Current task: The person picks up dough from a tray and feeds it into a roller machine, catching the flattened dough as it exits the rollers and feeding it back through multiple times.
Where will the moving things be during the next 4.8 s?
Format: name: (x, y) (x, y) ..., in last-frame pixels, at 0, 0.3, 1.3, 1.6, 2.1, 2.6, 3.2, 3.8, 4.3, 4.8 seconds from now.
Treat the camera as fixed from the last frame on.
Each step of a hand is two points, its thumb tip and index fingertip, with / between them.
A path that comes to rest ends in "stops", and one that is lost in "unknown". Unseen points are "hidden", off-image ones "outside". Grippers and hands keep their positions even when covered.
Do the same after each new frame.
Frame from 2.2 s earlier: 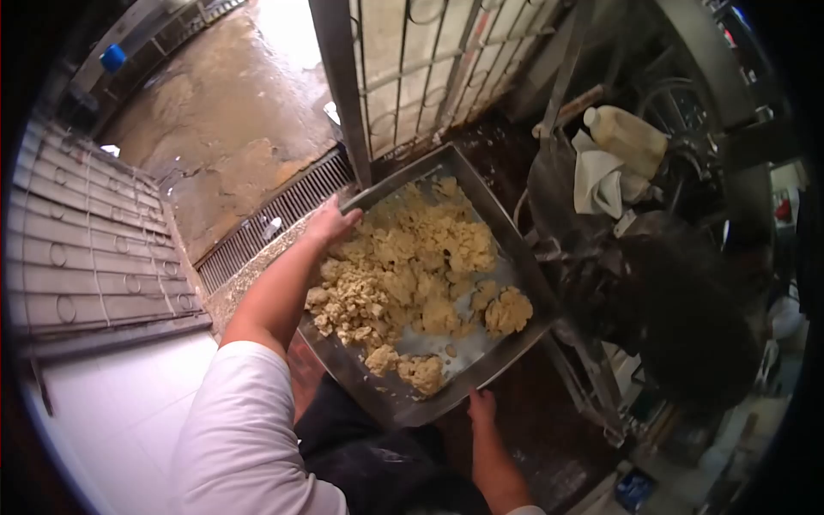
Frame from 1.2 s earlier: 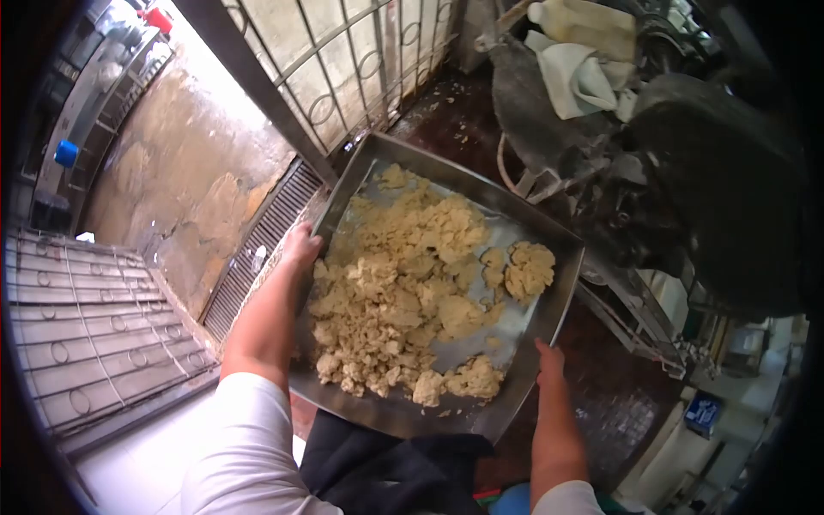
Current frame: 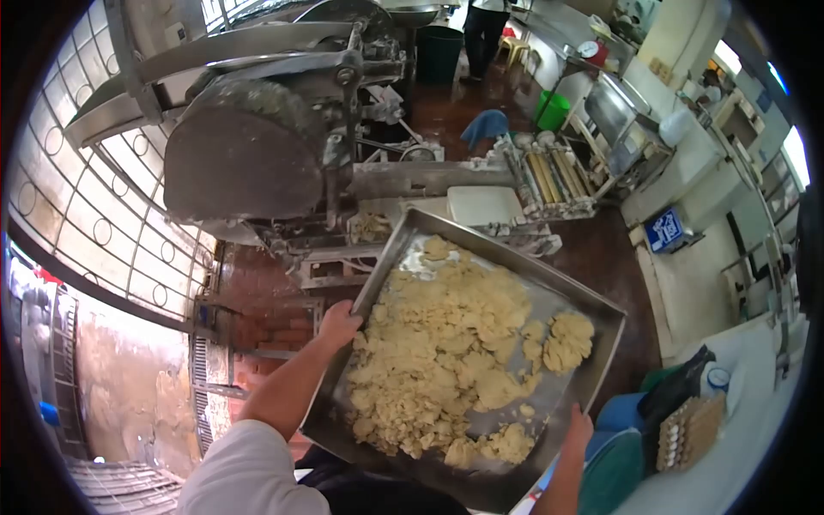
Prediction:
large metal tray of dough pieces: (463, 358) (501, 304) (486, 151) (475, 151) (460, 164) (463, 150) (453, 159) (457, 141) stops
large lump of dough: (496, 299) (532, 272) (482, 143) (468, 144) (452, 150) (444, 139) (434, 143) (434, 131) (428, 142) (438, 134)
lump of dough: (496, 389) (525, 360) (517, 195) (507, 190) (497, 190) (491, 183) (480, 184) stops
lump of dough: (507, 443) (527, 416) (552, 224) (548, 212) (541, 218) (539, 209) (523, 206) stops
lump of dough: (568, 340) (597, 322) (551, 146) (532, 141) (516, 145) (508, 131) (490, 138) (484, 119) stops
left hand: (358, 316)/(353, 313) (404, 274)/(400, 269) (386, 188)/(386, 188) (376, 196)/(376, 198) (434, 267)/(407, 247) (448, 280)/(408, 279) (426, 261)/(398, 255) (422, 258)/(401, 258) (422, 261)/(405, 260) (424, 262)/(405, 264)
right hand: (578, 402)/(576, 403) (598, 392)/(596, 393) (591, 189)/(592, 193) (575, 174)/(577, 176) (559, 174)/(562, 175) (553, 163)/(556, 163) (534, 166)/(538, 169) (441, 146)/(446, 120) (422, 149)/(413, 133) (443, 145)/(433, 124)

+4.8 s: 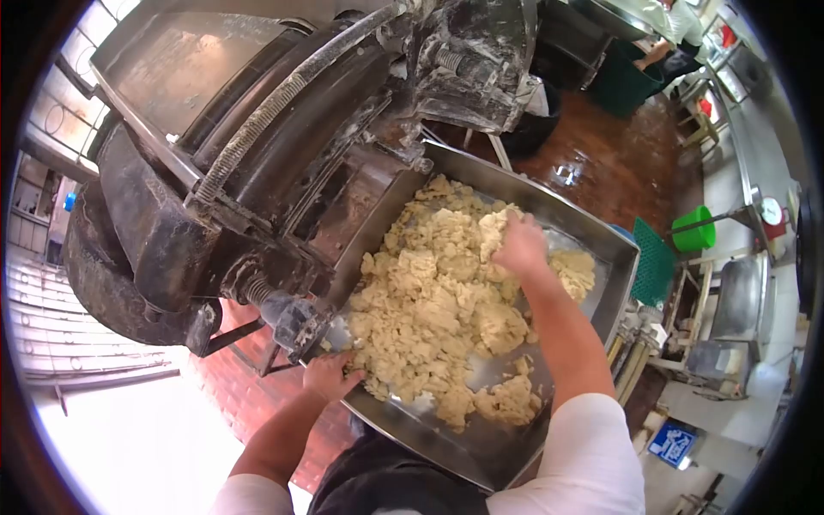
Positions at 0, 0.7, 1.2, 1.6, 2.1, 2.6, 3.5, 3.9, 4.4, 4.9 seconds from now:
large metal tray of dough pieces: (470, 309) (474, 303) (404, 363) (268, 361) (31, 200) stops
large lump of dough: (505, 236) (524, 267) (544, 275) (555, 315) (638, 322) outside (176, 36) (158, 34) (163, 45) (151, 51)
left hand: (362, 372)/(350, 353) (360, 371)/(349, 355) (364, 373)/(352, 359) (357, 371)/(350, 352) (277, 352)/(280, 348) (176, 277)/(186, 276) (170, 12)/(186, 24) (158, 9)/(158, 13) (168, 10)/(172, 27) (167, 9)/(159, 22)
right hand: (500, 253)/(513, 212) (512, 282)/(556, 255) (558, 282)/(554, 272) (591, 342)/(574, 310) (684, 374)/(665, 312) unknown

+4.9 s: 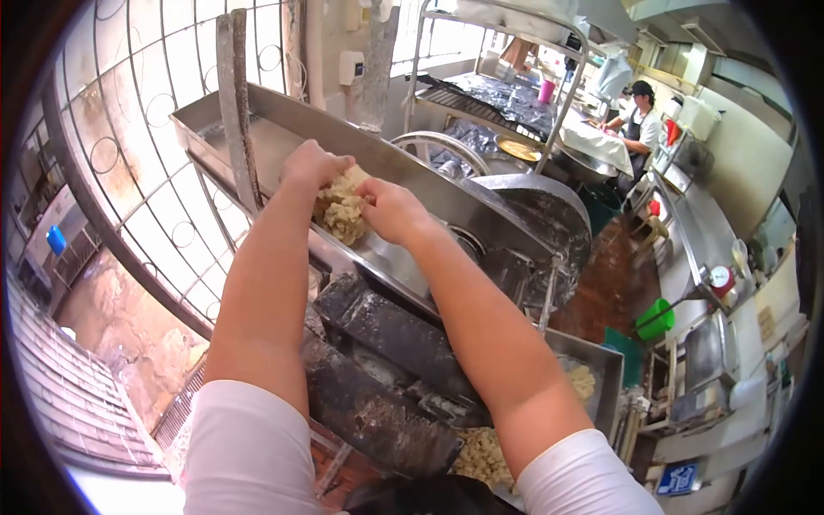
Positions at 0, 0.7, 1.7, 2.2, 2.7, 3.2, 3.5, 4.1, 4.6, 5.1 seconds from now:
large lump of dough: (342, 206) (351, 206) (362, 206) stops
lump of dough: (548, 424) (548, 424) (548, 424) (542, 413) (560, 435) (596, 292) (340, 144) (292, 158) stops
lump of dough: (563, 465) (563, 465) (563, 465) (563, 465) (563, 465) (563, 465) (563, 465) (563, 465) (563, 452) (552, 451)
left hand: (351, 160)/(324, 162) (360, 175)/(339, 167) (448, 479)/(462, 408) outside/(498, 494) outside/(391, 506) (364, 488)/(368, 479) (340, 497)/(338, 497) (363, 480)/(356, 482) (391, 498)/(383, 498) (383, 506)/(379, 493)
right hand: (363, 205)/(360, 194) (389, 215)/(386, 215) (583, 409)/(589, 400) (537, 423)/(542, 402) (576, 421)/(565, 421) (627, 287)/(596, 273) (319, 117)/(333, 130) (604, 291)/(603, 282) (549, 475)/(561, 442) (554, 452)/(560, 441)

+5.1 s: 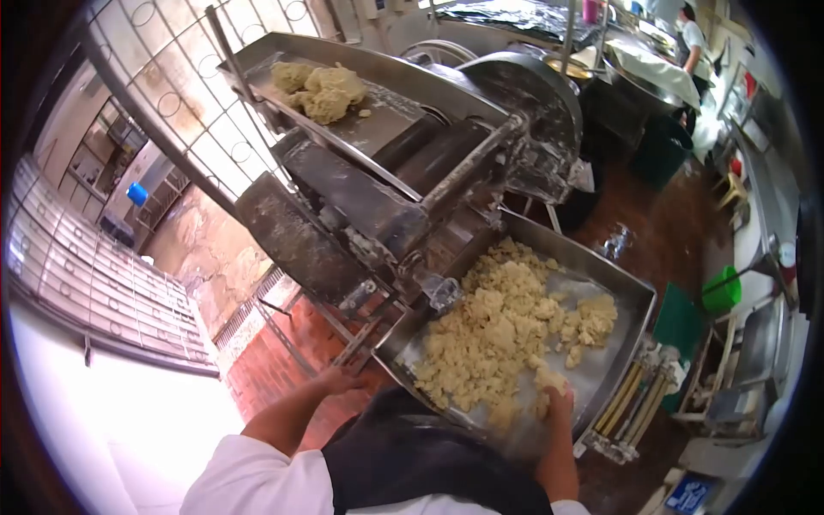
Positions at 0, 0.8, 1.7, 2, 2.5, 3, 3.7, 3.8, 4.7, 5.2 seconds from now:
lump of dough: (547, 389) (528, 97) (339, 55) stops
lump of dough: (592, 321) (592, 321) (592, 321) (592, 321) (592, 321) (592, 321) (592, 321) (592, 321) (594, 302) (578, 341)
left hand: (358, 388)/(361, 374) (335, 335)/(334, 338) (291, 222)/(293, 221) (327, 145)/(327, 136) (334, 161)/(338, 153) (334, 161)/(336, 151) (260, 229)/(262, 235) (270, 259)/(272, 264) (332, 370)/(324, 362) (309, 402)/(299, 399)
right hand: (545, 387)/(559, 379) (490, 68)/(502, 80) (359, 60)/(381, 33) (542, 130)/(587, 120) (552, 407)/(565, 406) (512, 405)/(532, 405) (524, 367)/(556, 351) (527, 360)/(556, 343) (587, 311)/(612, 290) (591, 330)/(584, 328)

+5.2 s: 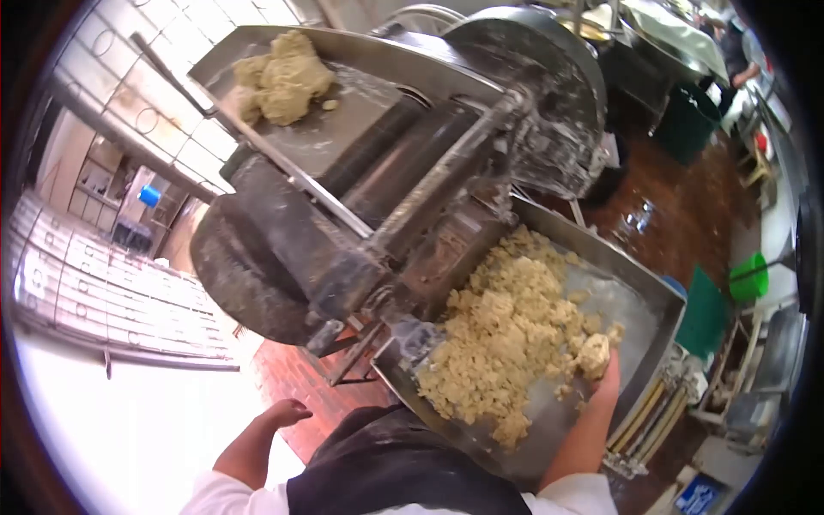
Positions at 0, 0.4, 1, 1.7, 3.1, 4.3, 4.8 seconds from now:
lump of dough: (595, 353) (614, 372) (262, 24) (251, 71) stops
handful of dough: hidden hidden hidden hidden (518, 271) (495, 315) (595, 345)
left hand: (312, 413)/(304, 408) (325, 361)/(321, 354) (319, 313)/(321, 315) (313, 287)/(316, 282) (324, 412)/(320, 406) (324, 425)/(317, 421) (321, 383)/(318, 380)
right hand: (610, 340)/(603, 336) (641, 357)/(627, 344) (252, 14)/outside (363, 48)/(408, 23) (518, 276)/(526, 264) (487, 320)/(506, 290) (620, 332)/(606, 321)

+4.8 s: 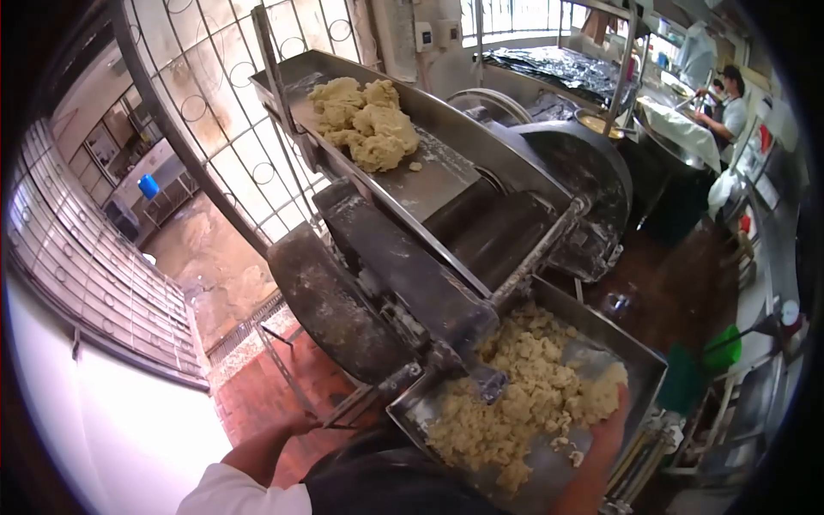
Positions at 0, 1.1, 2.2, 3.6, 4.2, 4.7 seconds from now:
handful of dough: (599, 394) (388, 46) (334, 94) (326, 105) stops
handful of dough crumbs: hidden hidden hidden (516, 454) (517, 377) (540, 400)
left hand: (322, 427)/(315, 423) (318, 372)/(318, 377) (303, 372)/(304, 376) (338, 423)/(333, 421) (339, 433)/(332, 431) (321, 431)/(314, 432)
right hand: (622, 381)/(608, 375) (358, 21)/(372, 31) (323, 117)/(318, 102) (514, 453)/(520, 442) (507, 399)/(523, 373) (549, 401)/(547, 391)

